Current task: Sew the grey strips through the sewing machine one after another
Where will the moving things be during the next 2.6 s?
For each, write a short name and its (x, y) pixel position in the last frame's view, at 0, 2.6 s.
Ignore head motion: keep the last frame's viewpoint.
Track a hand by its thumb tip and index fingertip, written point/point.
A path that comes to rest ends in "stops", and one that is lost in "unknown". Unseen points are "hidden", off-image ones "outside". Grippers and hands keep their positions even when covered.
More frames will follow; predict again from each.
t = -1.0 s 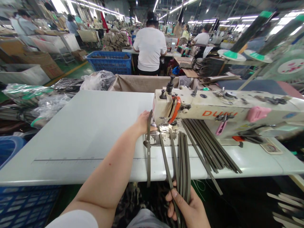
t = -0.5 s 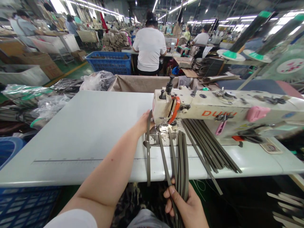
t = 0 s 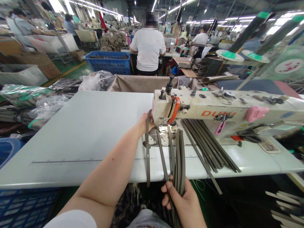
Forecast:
right hand: (166, 177)/(170, 179) (175, 189)/(171, 188)

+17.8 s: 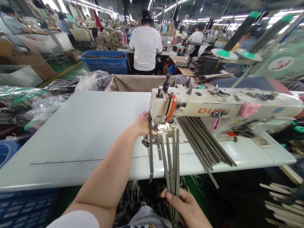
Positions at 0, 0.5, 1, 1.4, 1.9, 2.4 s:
bunch of grey strips: (173, 172) (174, 172) (176, 172) (176, 171) (175, 168) (173, 165)
single curved grey strip: (151, 146) (144, 143) stops
left hand: (152, 133)/(154, 117) (154, 133)/(156, 118) (151, 127)/(153, 115) (152, 127)/(152, 115) (152, 120)/(156, 116) (154, 121)/(157, 117)
right hand: (166, 190)/(162, 195) (168, 184)/(163, 178) (171, 181)/(166, 180) (170, 181)/(168, 178) (168, 178)/(168, 177) (164, 171)/(166, 173)

